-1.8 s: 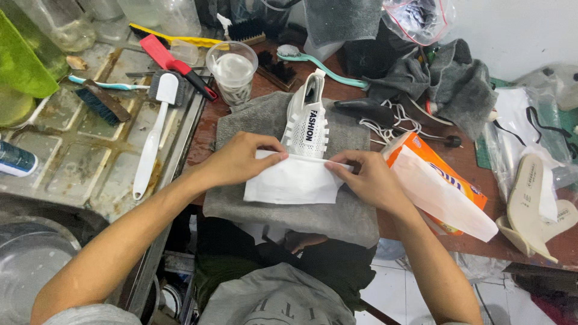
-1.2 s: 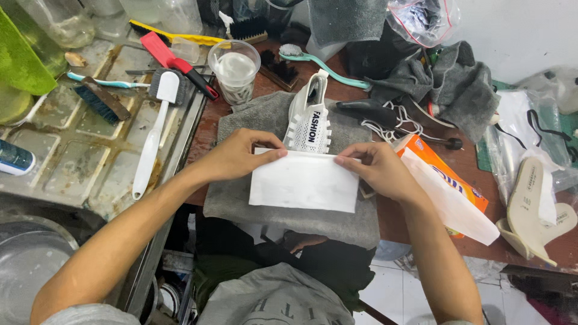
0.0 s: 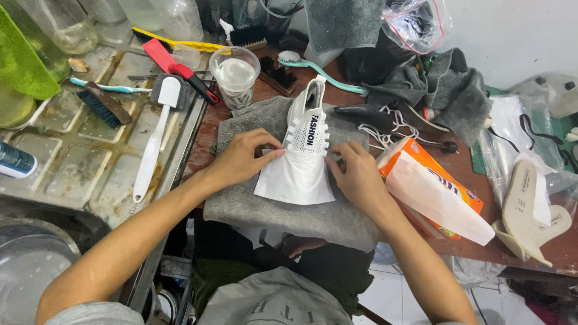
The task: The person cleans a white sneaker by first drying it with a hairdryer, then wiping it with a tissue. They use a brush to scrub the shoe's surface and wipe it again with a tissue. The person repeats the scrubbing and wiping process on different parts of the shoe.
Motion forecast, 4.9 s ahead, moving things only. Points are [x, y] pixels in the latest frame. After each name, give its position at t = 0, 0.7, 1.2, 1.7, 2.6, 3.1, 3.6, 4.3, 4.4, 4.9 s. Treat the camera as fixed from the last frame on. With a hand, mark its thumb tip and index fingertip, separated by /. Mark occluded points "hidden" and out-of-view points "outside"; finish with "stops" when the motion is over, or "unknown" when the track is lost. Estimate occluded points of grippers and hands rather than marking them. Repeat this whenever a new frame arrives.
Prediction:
white knit sneaker: [307, 135] [307, 135] [307, 135] [307, 135] [307, 135] [285, 125] [288, 137] [294, 138] [298, 140] [326, 138]
white tissue sheet: [294, 178] [295, 179] [273, 178] [273, 178] [273, 178] [273, 178] [273, 178] [273, 178] [273, 178] [285, 194]
wooden block brush with tan bristles: hidden [350, 170] [358, 159] [284, 159] [133, 160] [285, 156] [316, 164] [320, 172] [322, 174] [268, 163]
left hand: [278, 152]/[282, 148] [268, 158]/[270, 148] [240, 237]/[244, 222] outside/[18, 281] [92, 260]/[108, 244] [290, 101]/[314, 92] [271, 106]/[285, 113] [298, 109]/[306, 118] [308, 112]/[314, 121] [344, 118]/[354, 133]
right hand: [327, 160]/[331, 153] [355, 193]/[360, 149] [349, 173]/[371, 124] [22, 271]/outside [174, 157]/[149, 123] [298, 166]/[289, 141] [316, 181]/[325, 151] [325, 181]/[337, 157] [322, 188]/[331, 162] [280, 173]/[274, 148]

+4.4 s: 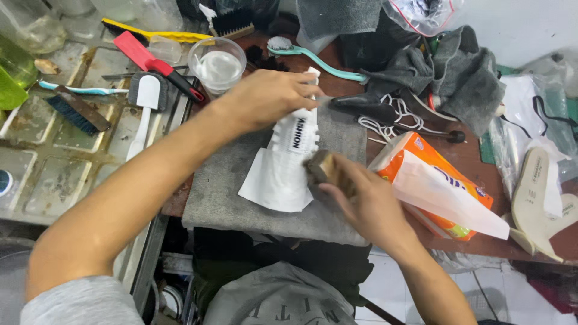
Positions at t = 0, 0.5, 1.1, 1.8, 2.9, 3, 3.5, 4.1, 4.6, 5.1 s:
white knit sneaker: [295, 134] [327, 127] [300, 114] [307, 118] [306, 140] [288, 154] [276, 149] [277, 168] [277, 160] [275, 174]
white tissue sheet: [276, 182] [285, 190] [294, 197] [303, 193] [328, 188] [330, 194] [320, 138] [330, 149] [322, 151] [312, 145]
wooden block brush with tan bristles: [323, 170] [264, 161] [262, 162] [276, 161] [417, 140] [425, 131] [391, 113] [328, 116] [388, 63] [347, 141]
left hand: [306, 101]/[313, 111] [345, 105]/[357, 120] [322, 101]/[336, 115] [336, 97]/[349, 108] [296, 111]/[286, 103] [279, 116]/[286, 106] [270, 168]/[274, 159] [265, 214]/[285, 194] [255, 157]/[258, 161] [241, 150]/[252, 166]
right hand: [324, 184]/[333, 156] [278, 171]/[269, 145] [255, 172]/[263, 160] [281, 171]/[276, 145] [416, 158]/[435, 126] [424, 146]/[439, 117] [388, 127]/[401, 94] [326, 117]/[322, 107] [391, 78]/[404, 46] [336, 151]/[357, 139]

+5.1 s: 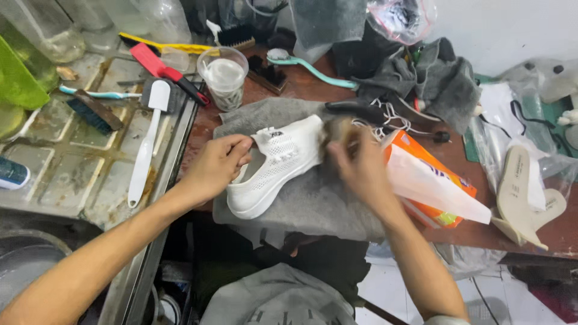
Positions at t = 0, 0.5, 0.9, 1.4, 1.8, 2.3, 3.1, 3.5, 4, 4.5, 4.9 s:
white knit sneaker: [275, 162] [267, 157] [279, 164] [288, 164] [280, 178] [283, 189] [271, 174] [263, 165] [255, 158] [267, 157] [279, 175]
white tissue sheet: [309, 137] [302, 123] [318, 138] [307, 142] [310, 159] [320, 163] [309, 156] [302, 145] [297, 135] [313, 121] [320, 153]
wooden block brush with tan bristles: [340, 135] [346, 129] [370, 113] [325, 124] [327, 137] [335, 127] [336, 134] [333, 145] [318, 151] [344, 139] [335, 135]
left hand: [245, 141]/[255, 156] [221, 148]/[234, 161] [250, 177]/[262, 166] [265, 168]/[274, 165] [274, 206]/[282, 189] [276, 228]/[293, 213] [242, 149]/[254, 151] [226, 130]/[237, 135] [218, 123]/[225, 132] [216, 143]/[236, 141] [277, 209]/[294, 196]
right hand: [331, 145]/[349, 134] [342, 128]/[345, 127] [375, 115]/[388, 100] [328, 124]/[333, 124] [332, 142]/[333, 122] [337, 120]/[332, 108] [338, 137]/[345, 118] [339, 138]/[338, 131] [324, 144]/[329, 141] [355, 140]/[370, 118] [340, 151]/[341, 118]

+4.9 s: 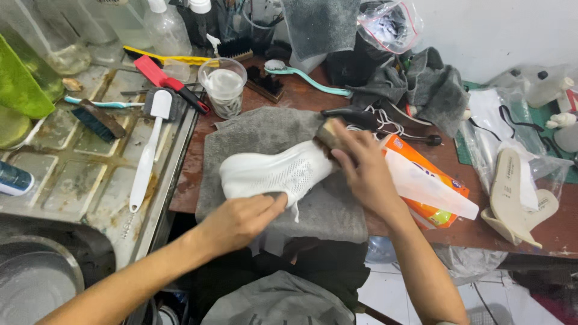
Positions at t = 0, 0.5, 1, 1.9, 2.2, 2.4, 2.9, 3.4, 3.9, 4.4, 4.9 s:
white knit sneaker: [275, 173] [275, 178] [284, 156] [278, 154] [272, 161] [273, 157] [273, 142] stops
white tissue sheet: [315, 155] [323, 166] [320, 149] [318, 148] [311, 158] [314, 152] [315, 147] stops
wooden block brush with tan bristles: [329, 137] [308, 137] [358, 119] [350, 124] [345, 135] [351, 144] stops
white tissue sheet: [426, 185] [426, 185] [426, 185] [426, 185] [426, 185] [426, 185] [473, 158] [335, 194] [295, 175] [282, 180] [267, 184]
left hand: [274, 209]/[290, 196] [271, 214]/[288, 202] [271, 156]/[279, 150] [268, 122]/[259, 135] [260, 130]/[249, 144] [260, 125]/[252, 142] [264, 126]/[265, 104] [319, 201]/[327, 170] [271, 138]/[277, 137] [240, 158]/[247, 139] [237, 170]/[251, 163]
right hand: [334, 153]/[334, 121] [315, 150]/[299, 129] [356, 132]/[375, 103] [343, 139]/[361, 112] [343, 152]/[359, 127] [362, 157]/[371, 127] [488, 167]/[480, 152] [334, 184]/[333, 173] [337, 189]/[332, 154] [324, 186]/[324, 180] [311, 187]/[310, 186]

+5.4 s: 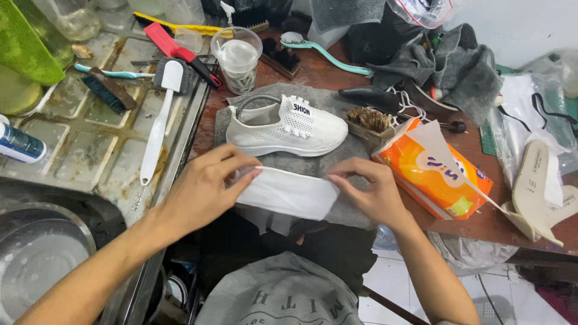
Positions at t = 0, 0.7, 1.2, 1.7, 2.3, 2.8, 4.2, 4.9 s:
white tissue sheet: [285, 192] [284, 152] [276, 138] [271, 134] [269, 136] [266, 144] [263, 130] [257, 131]
left hand: [256, 173]/[260, 164] [252, 137]/[250, 134] [238, 131]/[234, 129] [231, 125]/[231, 123] [232, 126]/[232, 124] [232, 134]/[232, 129] [225, 124]/[225, 120] [228, 126]/[225, 121]
right hand: [329, 179]/[326, 175] [318, 142]/[317, 138] [311, 129]/[311, 123] [316, 127]/[316, 123] [318, 125]/[319, 122] [327, 134]/[327, 129] [318, 131]/[320, 125] [302, 150]/[307, 126]

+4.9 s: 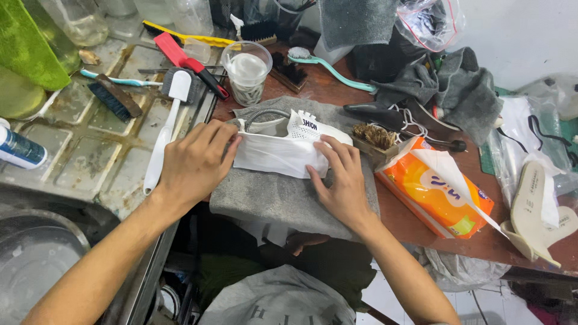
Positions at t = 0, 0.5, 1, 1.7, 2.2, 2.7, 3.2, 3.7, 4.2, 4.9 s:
wooden block brush with tan bristles: [376, 142] [376, 142] [376, 142] [376, 142] [376, 142] [369, 140] [394, 110] [375, 117] [233, 144] [26, 317]
white tissue sheet: [278, 155] [276, 155] [278, 154] [282, 154] [289, 156] [289, 158] [292, 158] [291, 161] [252, 175] [252, 175]
left hand: [236, 140]/[234, 135] [238, 136]/[240, 130] [240, 134]/[242, 132] [243, 147]/[250, 136] [255, 156]/[261, 143] [256, 159]/[263, 146] [262, 160]/[267, 139] [259, 158]/[266, 135] [149, 144]/[175, 123] outside/[13, 201]
right hand: [309, 166]/[315, 143] [306, 168]/[314, 141] [307, 169]/[314, 141] [306, 171]/[315, 140] [311, 172]/[322, 140] [374, 161]/[385, 123] [389, 120]/[414, 91] [373, 127]/[394, 93] [243, 163]/[246, 118] [57, 277]/[52, 289]

